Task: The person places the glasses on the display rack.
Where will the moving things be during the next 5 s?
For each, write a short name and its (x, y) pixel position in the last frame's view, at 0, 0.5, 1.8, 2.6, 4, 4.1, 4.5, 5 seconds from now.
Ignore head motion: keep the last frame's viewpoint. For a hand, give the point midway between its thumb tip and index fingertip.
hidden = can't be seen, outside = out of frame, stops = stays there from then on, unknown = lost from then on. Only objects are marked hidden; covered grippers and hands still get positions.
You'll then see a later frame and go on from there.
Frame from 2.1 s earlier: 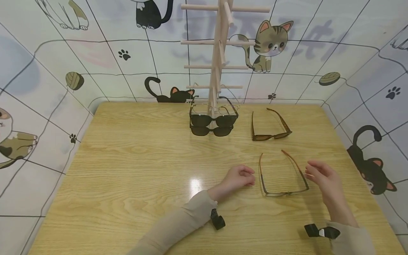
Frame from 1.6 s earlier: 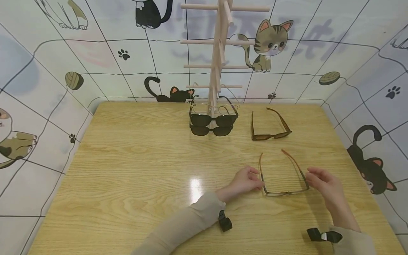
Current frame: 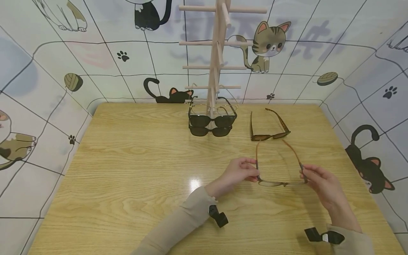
gray eyeglasses with orange temple tips: (282, 183) (280, 177) (272, 151) (259, 137) (219, 89) stops
left hand: (262, 168) (258, 161) (248, 136) (231, 121) (191, 71) (191, 70) (190, 71) (190, 74)
right hand: (305, 169) (304, 162) (300, 133) (287, 115) (248, 74) (247, 73) stops

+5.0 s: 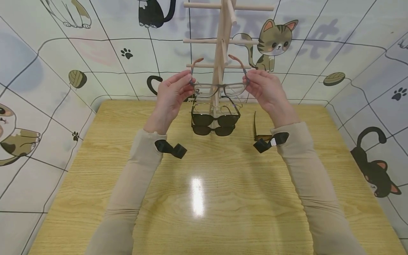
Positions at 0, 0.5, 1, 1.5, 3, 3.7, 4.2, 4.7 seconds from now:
left hand: (194, 72) (191, 77) (194, 91) (203, 106) (250, 135) (258, 141) (256, 135) (258, 133)
right hand: (249, 73) (251, 75) (255, 85) (258, 97) (289, 120) (303, 128) (303, 128) (295, 128)

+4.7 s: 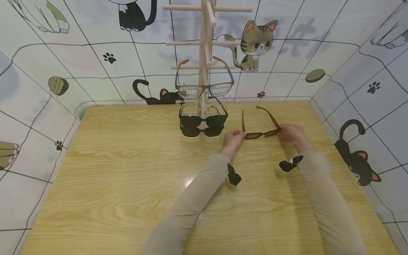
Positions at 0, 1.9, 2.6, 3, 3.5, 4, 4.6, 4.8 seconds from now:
brown tortoiseshell sunglasses: (263, 134) (280, 141) (294, 140) (298, 138) (303, 131) (298, 118) (274, 101) (261, 96)
left hand: (246, 132) (259, 130) (268, 125) (271, 123) (272, 114) (263, 102) (235, 87) (222, 82)
right hand: (281, 125) (307, 137) (322, 135) (327, 131) (331, 120) (328, 103) (305, 81) (293, 75)

